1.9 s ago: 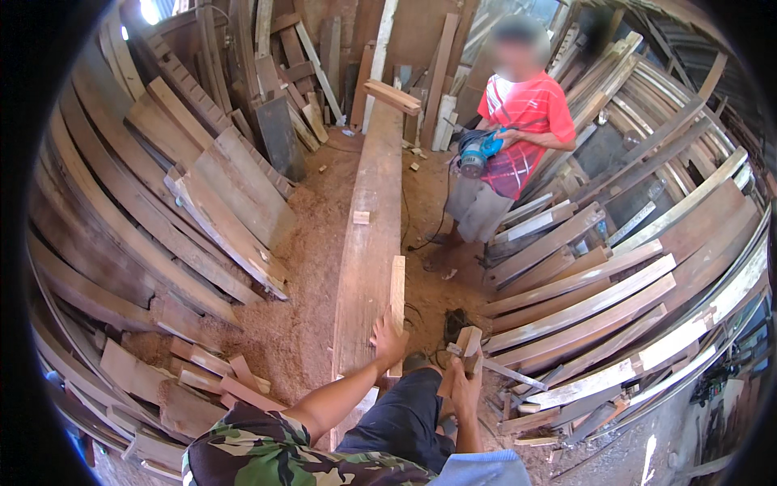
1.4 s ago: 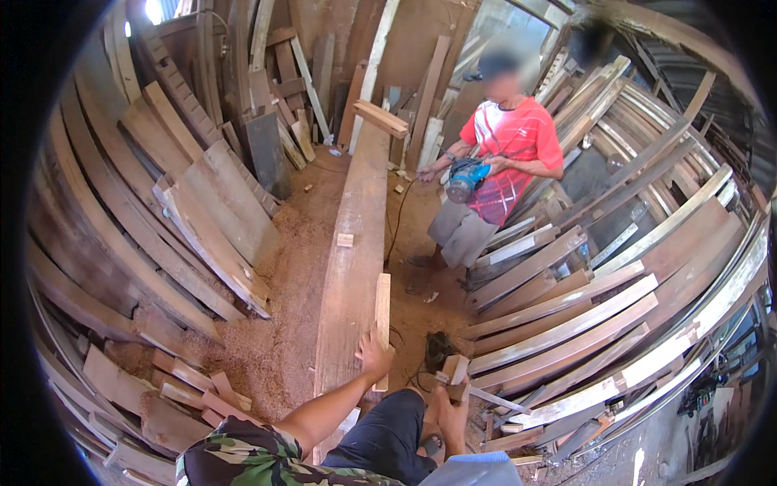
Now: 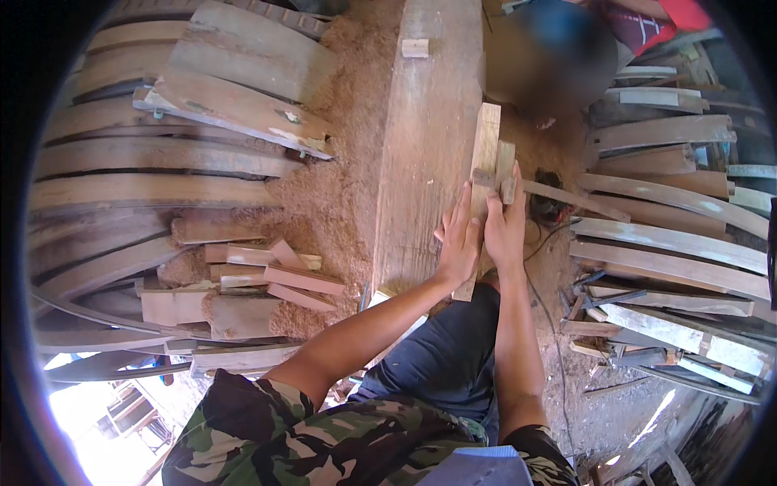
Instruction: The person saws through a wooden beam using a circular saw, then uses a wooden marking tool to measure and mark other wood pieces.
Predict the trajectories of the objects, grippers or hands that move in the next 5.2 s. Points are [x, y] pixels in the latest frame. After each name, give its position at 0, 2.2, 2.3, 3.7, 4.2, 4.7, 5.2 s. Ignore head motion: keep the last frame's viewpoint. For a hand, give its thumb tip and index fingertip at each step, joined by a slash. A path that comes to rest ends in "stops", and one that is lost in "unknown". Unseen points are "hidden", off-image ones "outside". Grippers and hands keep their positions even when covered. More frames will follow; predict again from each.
pale wooden strip with pencil marks: [478, 198] [486, 196] [492, 188] [487, 203] hidden hidden hidden
wooden marking gauge: [504, 180] [551, 244] [549, 241] [538, 243] [550, 254] [579, 338] [586, 372]
left hand: [474, 221]/[463, 187] [483, 218]/[463, 184] [488, 222]/[467, 187] [493, 233]/[464, 185] [520, 282]/[476, 174] [484, 485]/outside outside
right hand: [494, 192]/[518, 163] [531, 251]/[568, 239] [525, 250]/[565, 241] [514, 249]/[554, 240] [528, 253]/[570, 248] [558, 331]/[599, 332] [565, 373]/[602, 373]

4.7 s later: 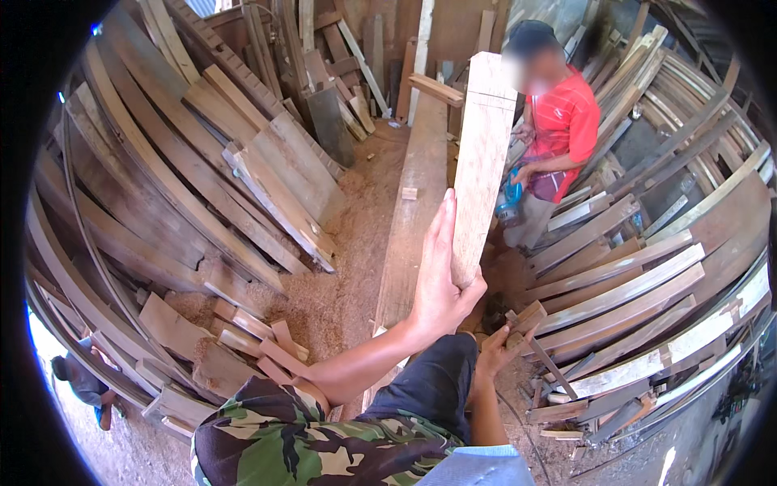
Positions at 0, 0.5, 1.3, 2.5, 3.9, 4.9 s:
pale wooden strip with pencil marks: [474, 213] [468, 235] [472, 246] [363, 229] [382, 233] [362, 247]
wooden marking gauge: [523, 329] [537, 345] [535, 350] [444, 292] stops
left hand: [475, 270]/[446, 201] [475, 294]/[446, 223] [472, 301]/[449, 227] [382, 283]/[348, 235] [396, 283]/[362, 230] [376, 290]/[343, 239]
right hand: [507, 327]/[536, 323] [521, 348]/[550, 345] [520, 355]/[548, 347] [450, 294]/[435, 277] [449, 288]/[435, 272] [447, 301]/[447, 275]

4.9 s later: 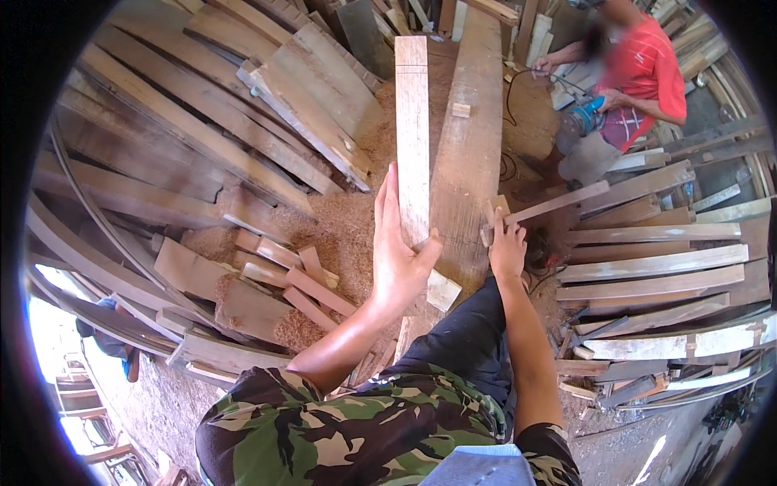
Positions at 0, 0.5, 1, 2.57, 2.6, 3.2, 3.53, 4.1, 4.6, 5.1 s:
pale wooden strip with pencil marks: [414, 176] [413, 171] [422, 168] [508, 217] [507, 220] [477, 274] [453, 285] [450, 294] [448, 295] [458, 302]
wooden marking gauge: [501, 224] [490, 226] [495, 224] [557, 232] [556, 235] [513, 315] [483, 320] [474, 339] [472, 324] [484, 317]
left hand: [430, 233]/[389, 166] [428, 228]/[385, 161] [443, 217]/[397, 155] [478, 252]/[474, 188] [478, 250]/[475, 187] [461, 274]/[462, 235] [439, 211]/[469, 212] [432, 225]/[465, 250] [425, 233]/[462, 257] [433, 239]/[470, 257]
right hand: [498, 238]/[502, 208] [495, 237]/[489, 210] [494, 243]/[495, 208] [541, 259]/[558, 201] [540, 259]/[562, 199] [495, 332]/[531, 282] [472, 339]/[496, 296] [458, 355]/[485, 315] [460, 335]/[487, 298] [469, 332]/[498, 296]

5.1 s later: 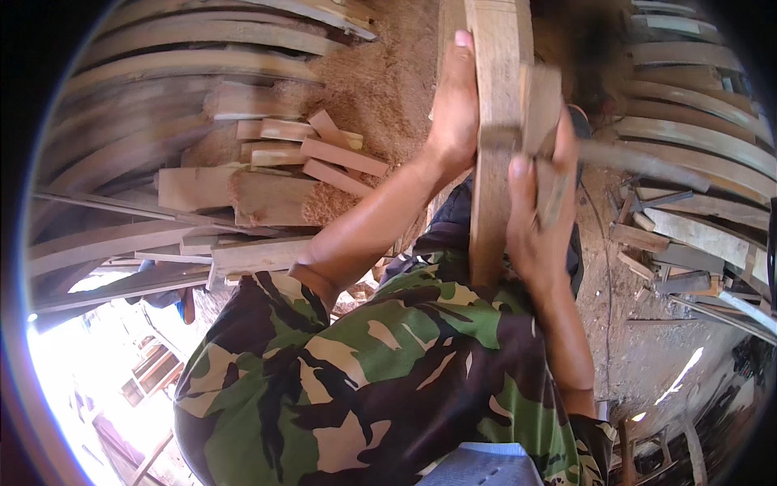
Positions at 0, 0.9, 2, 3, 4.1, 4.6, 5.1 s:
pale wooden strip with pencil marks: [497, 119] [477, 120] [502, 105] [486, 118] [491, 124] [486, 115] [496, 107]
wooden marking gauge: [540, 136] [515, 160] [547, 135] [525, 176] [527, 172] [596, 175] [602, 175]
left hand: [439, 29]/[505, 55] [422, 26]/[486, 48] [452, 18]/[503, 27] [434, 41]/[487, 63] [446, 45]/[497, 66] [435, 26]/[495, 53] [436, 10]/[481, 28]
right hand: [519, 161]/[558, 106] [502, 177]/[537, 121] [522, 153]/[562, 98] [507, 191]/[537, 138] [507, 187]/[541, 134] [580, 187]/[615, 156] [577, 185]/[621, 158]

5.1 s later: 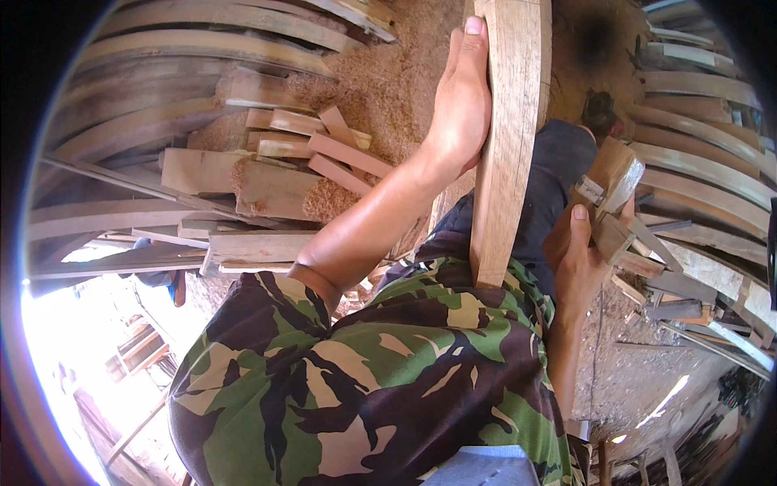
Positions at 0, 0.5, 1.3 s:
left hand: [464, 23]/[505, 45] [469, 25]/[523, 59] [459, 19]/[529, 54]

